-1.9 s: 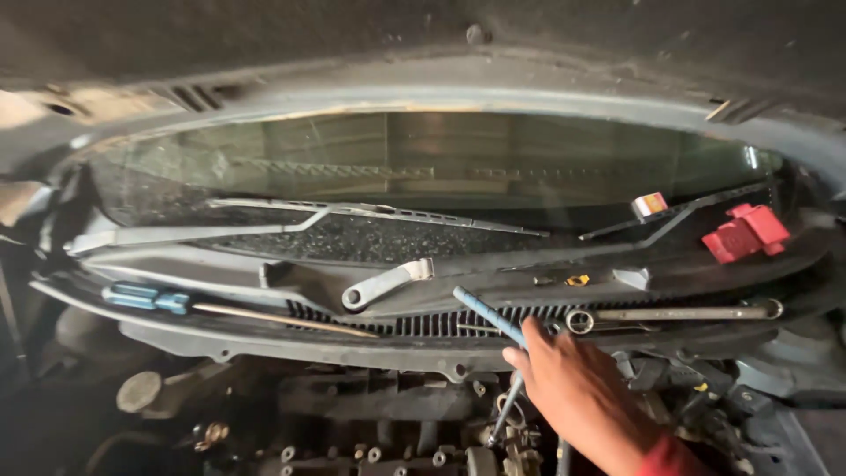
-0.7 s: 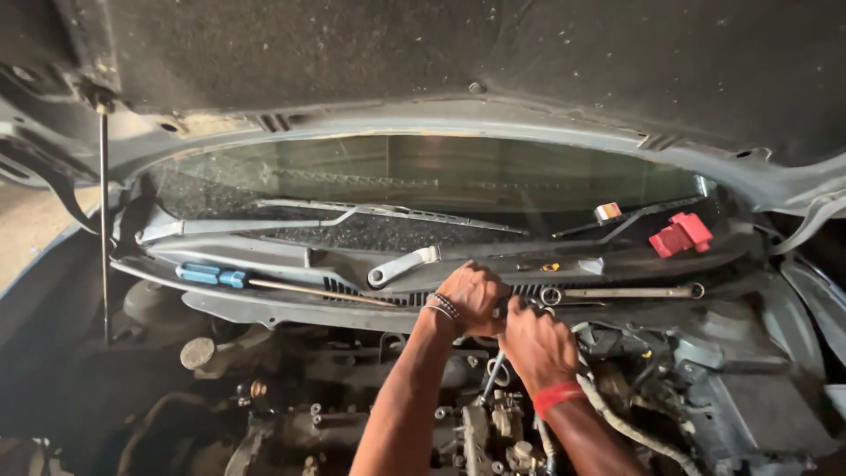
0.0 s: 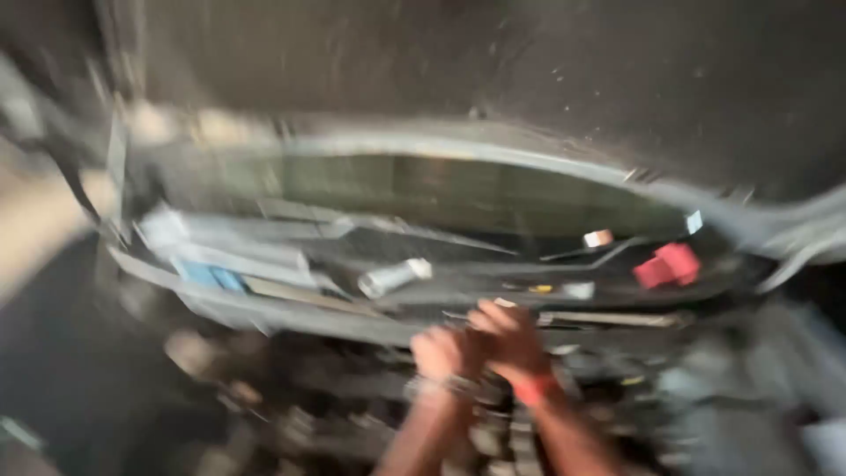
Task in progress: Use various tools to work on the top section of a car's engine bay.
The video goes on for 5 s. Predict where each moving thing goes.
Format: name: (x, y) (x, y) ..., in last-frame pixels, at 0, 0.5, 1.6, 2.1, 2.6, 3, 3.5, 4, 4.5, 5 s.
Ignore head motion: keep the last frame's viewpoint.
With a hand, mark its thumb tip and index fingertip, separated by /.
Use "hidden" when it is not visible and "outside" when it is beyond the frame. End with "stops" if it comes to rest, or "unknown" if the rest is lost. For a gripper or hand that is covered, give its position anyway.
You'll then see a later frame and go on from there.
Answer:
blue T-handle socket wrench: (484, 341) (496, 329) (505, 334) (515, 330) (517, 333) (515, 334) (521, 335) stops
left hand: (501, 345)/(491, 348) (475, 363)/(476, 338) (523, 352)/(502, 332) (513, 352)/(507, 358) (507, 364)/(512, 341) (503, 380)/(510, 353) (505, 376)/(509, 366) (504, 375)/(506, 369) (501, 377)/(507, 360) (503, 378)/(508, 362)
right hand: (497, 333)/(506, 330) (522, 306)/(498, 307) unknown

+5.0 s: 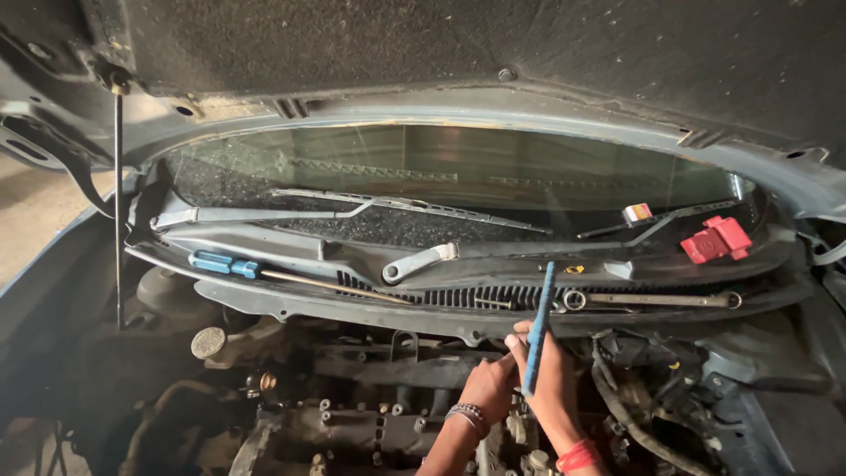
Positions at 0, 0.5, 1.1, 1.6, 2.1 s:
blue T-handle socket wrench: (537, 336) (539, 332) (542, 333) (554, 310) (507, 315)
left hand: (515, 375)/(521, 359) (515, 380)/(521, 361) (520, 381)/(527, 361) (523, 368)/(523, 347) (489, 387)/(479, 385)
right hand: (512, 337)/(521, 330) (514, 336)/(521, 329) (514, 334)/(515, 332) (528, 321)/(526, 315) (483, 325)/(480, 325)

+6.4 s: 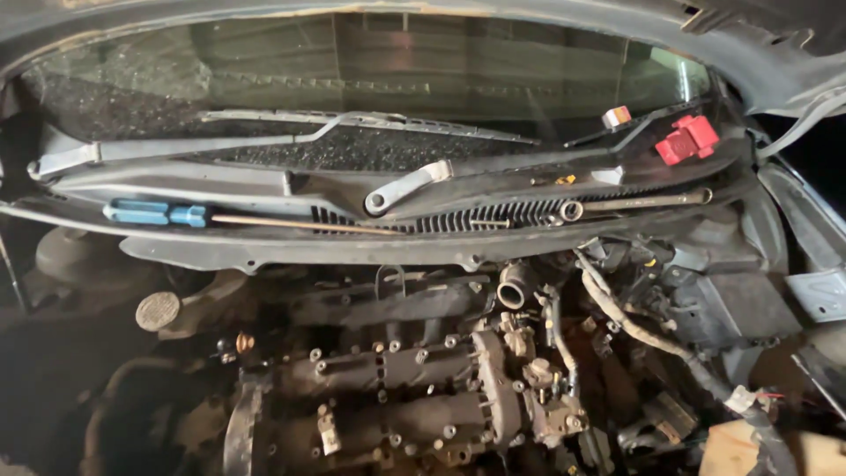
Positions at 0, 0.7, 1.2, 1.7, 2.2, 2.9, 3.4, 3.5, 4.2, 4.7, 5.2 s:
small metal bolts: hidden hidden hidden hidden hidden hidden (520, 434) (518, 424) (504, 431) (495, 437) hidden

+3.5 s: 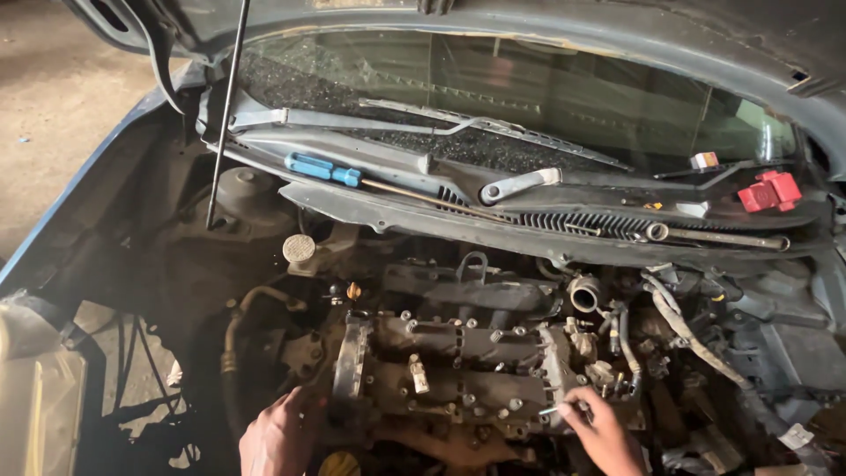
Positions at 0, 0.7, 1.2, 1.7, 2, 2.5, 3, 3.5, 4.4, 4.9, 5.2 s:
small metal bolts: (553, 410) (540, 412) (531, 414) hidden hidden hidden hidden hidden (451, 405) (467, 427) hidden
left hand: (324, 404)/(317, 393) (330, 402)/(320, 389) (331, 403)/(320, 393) (330, 399)/(322, 386) (329, 401)/(322, 390) (332, 400)/(325, 393) (337, 397)/(329, 390) (342, 400)/(330, 390) stops
right hand: (566, 407)/(569, 402) (509, 421)/(511, 397) (520, 426)/(515, 425) (461, 424)/(460, 393) (466, 405)/(472, 403) (463, 413)/(463, 389) (474, 415)/(469, 385) (463, 413)/(457, 388) (451, 405)/(460, 394) (461, 406)/(449, 410) (428, 398)/(428, 415)

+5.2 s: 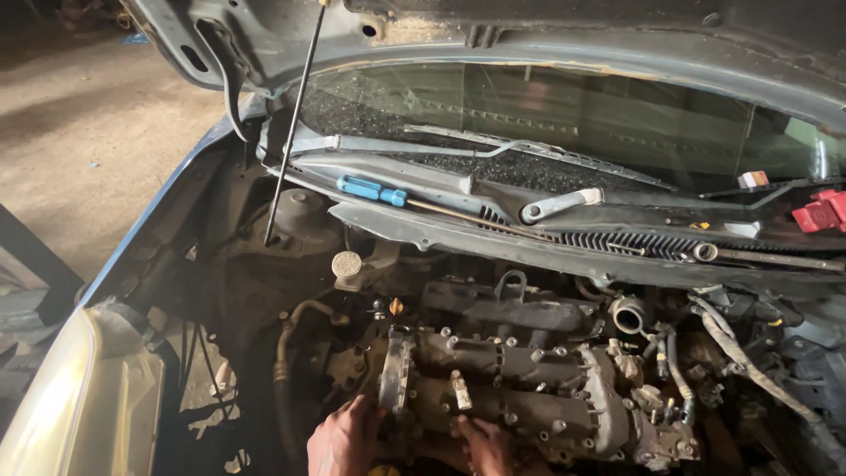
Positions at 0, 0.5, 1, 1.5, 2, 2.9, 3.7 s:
left hand: (381, 413)/(368, 397) (388, 415)/(378, 404) (386, 413)/(377, 400) (388, 411)/(380, 404) (389, 409)/(382, 400) (398, 416)/(388, 399) (396, 416)/(385, 400)
right hand: (461, 416)/(461, 434) (447, 425)/(467, 415) (454, 426)/(464, 412) (449, 422)/(461, 415) (447, 420)/(461, 415) stops

